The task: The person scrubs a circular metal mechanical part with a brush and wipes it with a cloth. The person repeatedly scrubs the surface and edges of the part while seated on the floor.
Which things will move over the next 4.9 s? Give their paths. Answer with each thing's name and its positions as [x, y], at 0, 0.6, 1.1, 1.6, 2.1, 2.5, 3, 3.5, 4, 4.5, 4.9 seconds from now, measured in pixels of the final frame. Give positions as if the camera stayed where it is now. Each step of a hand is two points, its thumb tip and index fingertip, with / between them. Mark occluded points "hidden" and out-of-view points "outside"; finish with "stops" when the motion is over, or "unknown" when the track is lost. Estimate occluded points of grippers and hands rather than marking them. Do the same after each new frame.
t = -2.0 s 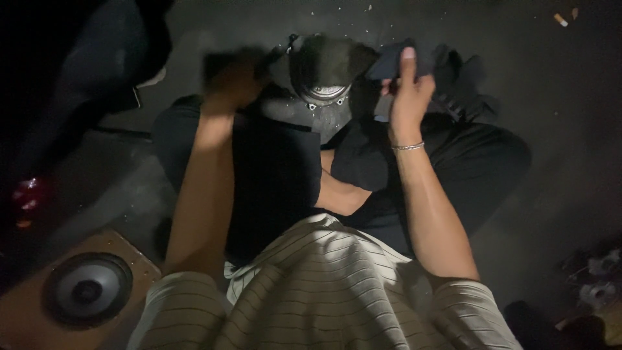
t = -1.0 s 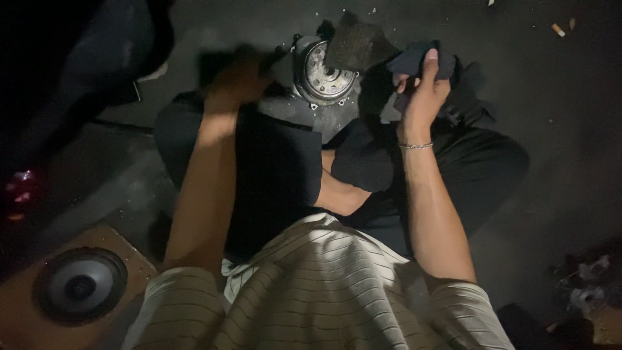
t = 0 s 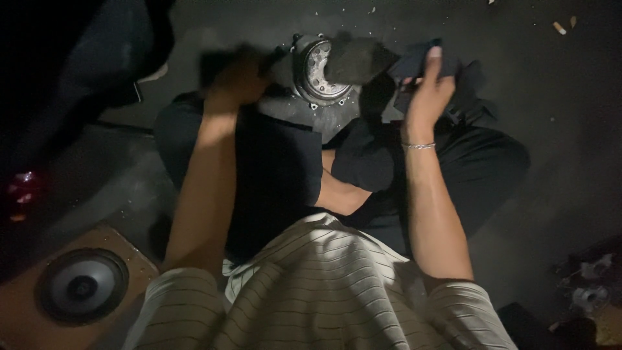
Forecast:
wide dirty paintbrush: [362, 61] [367, 65] [372, 67] [365, 66] [350, 67] [337, 76] [343, 77] [354, 71] [348, 70] [348, 64] [330, 72]
dark blue cloth: [418, 63] [420, 65] [426, 65] [416, 64] [399, 63] [385, 66] [395, 65] [406, 64] [397, 67] [398, 63] [377, 68]
right hand: [434, 53]/[418, 81] [441, 52]/[425, 82] [447, 52]/[430, 78] [436, 52]/[424, 77] [418, 52]/[402, 83] [403, 54]/[389, 85] [414, 53]/[408, 84] [426, 53]/[420, 84] [415, 56]/[399, 83] [416, 53]/[397, 82] [396, 55]/[380, 83]

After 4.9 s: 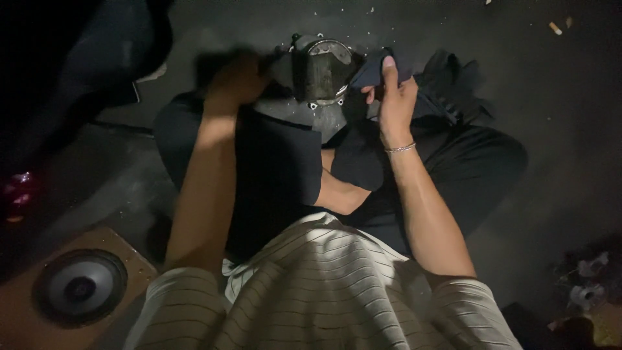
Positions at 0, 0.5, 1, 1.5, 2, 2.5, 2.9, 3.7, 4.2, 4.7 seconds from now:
wide dirty paintbrush: [328, 75] [333, 68] [329, 74] [336, 68] [348, 53] [364, 49] [337, 66] [340, 66] [339, 75] [343, 79]
dark blue cloth: [374, 71] [381, 73] [378, 74] [385, 74] [400, 68] [416, 63] [386, 72] [389, 67] [389, 69] [397, 66]
right hand: [394, 58]/[378, 86] [400, 61]/[392, 73] [392, 63]/[385, 81] [399, 63]/[387, 86] [412, 58]/[407, 77] [430, 55]/[415, 74] [401, 58]/[384, 82] [407, 56]/[386, 85] [409, 54]/[395, 86] [420, 52]/[412, 85]

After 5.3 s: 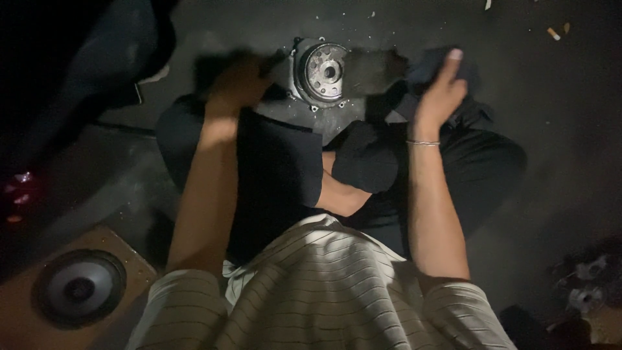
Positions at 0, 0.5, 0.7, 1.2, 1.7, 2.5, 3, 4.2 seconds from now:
wide dirty paintbrush: [377, 71] [383, 65] [377, 69] [369, 68] [373, 67] [335, 81] [336, 77] [359, 54]
dark blue cloth: [431, 69] [435, 68] [434, 69] [423, 67] [428, 68] [383, 70] [385, 70] [415, 66]
left hand: [274, 72]/[271, 81] [273, 74]/[266, 74] stops
right hand: [452, 57]/[441, 76] [461, 58]/[437, 84] [455, 60]/[432, 81] [443, 56]/[423, 70] [450, 58]/[430, 65] [402, 56]/[390, 89] [401, 59]/[388, 86] [427, 58]/[411, 80]

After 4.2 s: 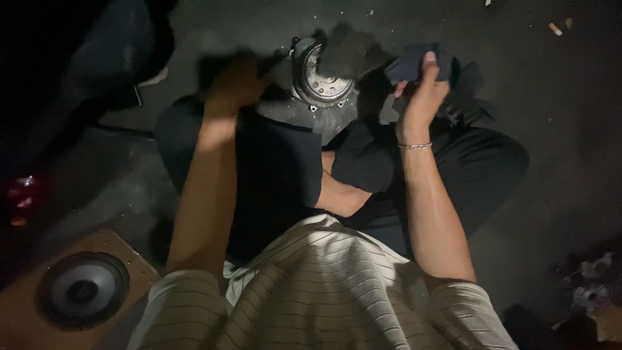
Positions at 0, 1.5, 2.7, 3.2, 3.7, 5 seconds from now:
wide dirty paintbrush: [358, 53] [337, 73] [364, 48] [363, 53] [354, 76] [357, 73]
dark blue cloth: [414, 65] [389, 76] [415, 64] [417, 65] [408, 70] [415, 70]
right hand: [426, 57]/[410, 79] [407, 63]/[404, 56] [429, 56]/[415, 72] [433, 57]/[423, 66] stops

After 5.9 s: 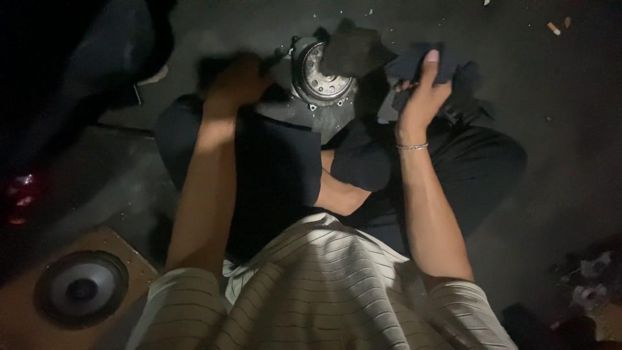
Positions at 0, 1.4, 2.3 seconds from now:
wide dirty paintbrush: [362, 52] [357, 61] [340, 51]
dark blue cloth: [413, 63] [408, 64] [386, 54]
left hand: [273, 74]/[266, 76] [266, 75]/[256, 68] [287, 141]/[281, 129]
right hand: [431, 57]/[424, 59] [427, 51]/[416, 54] [407, 44]/[396, 48]

